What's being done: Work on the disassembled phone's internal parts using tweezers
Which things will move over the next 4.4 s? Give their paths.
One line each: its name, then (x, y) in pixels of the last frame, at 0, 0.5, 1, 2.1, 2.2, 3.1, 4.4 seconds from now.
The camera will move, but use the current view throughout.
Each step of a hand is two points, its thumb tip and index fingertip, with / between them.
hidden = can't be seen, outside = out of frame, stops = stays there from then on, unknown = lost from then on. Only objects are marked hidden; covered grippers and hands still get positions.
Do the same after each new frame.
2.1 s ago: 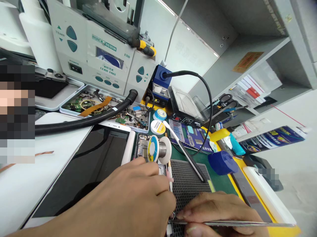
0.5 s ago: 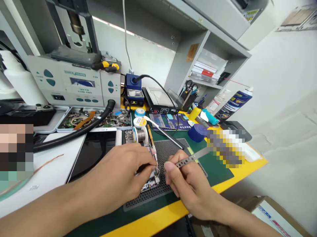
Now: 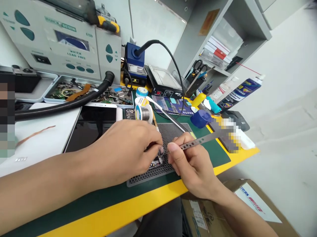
right hand: (169, 145)/(179, 176) (169, 145)/(178, 175) (167, 143)/(178, 176) (169, 145)/(176, 173) (169, 145)/(176, 174) (168, 148)/(175, 170) (169, 147)/(179, 173)

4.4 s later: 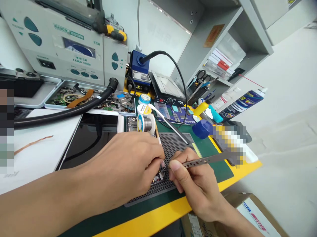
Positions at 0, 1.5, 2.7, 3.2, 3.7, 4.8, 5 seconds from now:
right hand: (172, 162)/(181, 192) (173, 161)/(176, 188) (171, 160)/(173, 183) (171, 162)/(178, 190) (171, 163)/(178, 190) (171, 162)/(180, 191) (170, 161)/(178, 189)

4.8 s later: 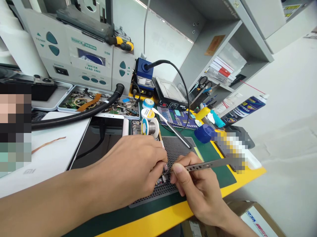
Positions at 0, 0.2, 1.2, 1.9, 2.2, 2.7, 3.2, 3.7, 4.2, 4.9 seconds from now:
right hand: (173, 165)/(182, 195) (173, 164)/(180, 192) (174, 166)/(181, 195) (174, 166)/(181, 194) (174, 165)/(182, 195) (175, 165)/(181, 193) (174, 167)/(181, 195) (175, 165)/(178, 191) (174, 164)/(177, 190) (175, 161)/(174, 184)

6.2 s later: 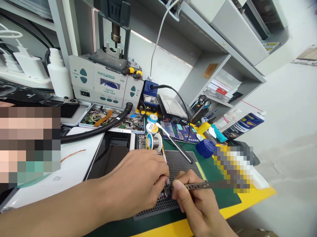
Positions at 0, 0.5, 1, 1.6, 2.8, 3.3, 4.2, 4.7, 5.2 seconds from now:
metal tweezers with perforated handle: (202, 186) (204, 185) (202, 185) (202, 178) (209, 175) (206, 173) (201, 181) stops
right hand: (176, 183)/(175, 202) (178, 183)/(178, 205) (176, 181)/(175, 203) (180, 174)/(180, 191) (184, 188)/(187, 184) (190, 176)/(191, 181) (174, 183)/(176, 194) stops

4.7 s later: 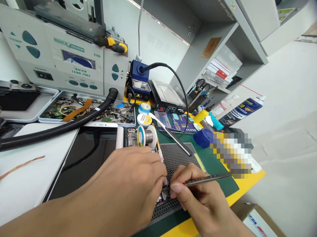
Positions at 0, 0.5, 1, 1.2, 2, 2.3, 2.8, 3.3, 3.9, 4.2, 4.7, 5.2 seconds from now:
metal tweezers with perforated handle: (203, 180) (204, 179) (205, 180) (204, 180) (203, 180) (206, 183) (212, 190) (211, 189) (210, 188) stops
right hand: (171, 184)/(175, 198) (172, 184)/(174, 198) (170, 186)/(173, 198) (170, 185)/(173, 198) (170, 185)/(179, 206) (171, 186)/(174, 198) (172, 191)/(174, 200) (171, 192)/(172, 199) (169, 190)/(171, 199) stops

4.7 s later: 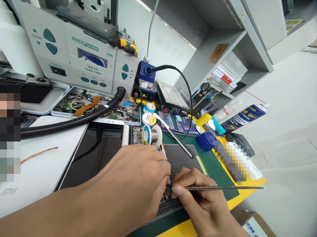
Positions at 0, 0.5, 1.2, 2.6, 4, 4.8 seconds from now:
left hand: (164, 174)/(159, 188) (162, 175)/(159, 189) (175, 175)/(168, 179) (159, 171)/(160, 185) (160, 174)/(159, 189) (162, 175)/(161, 189)

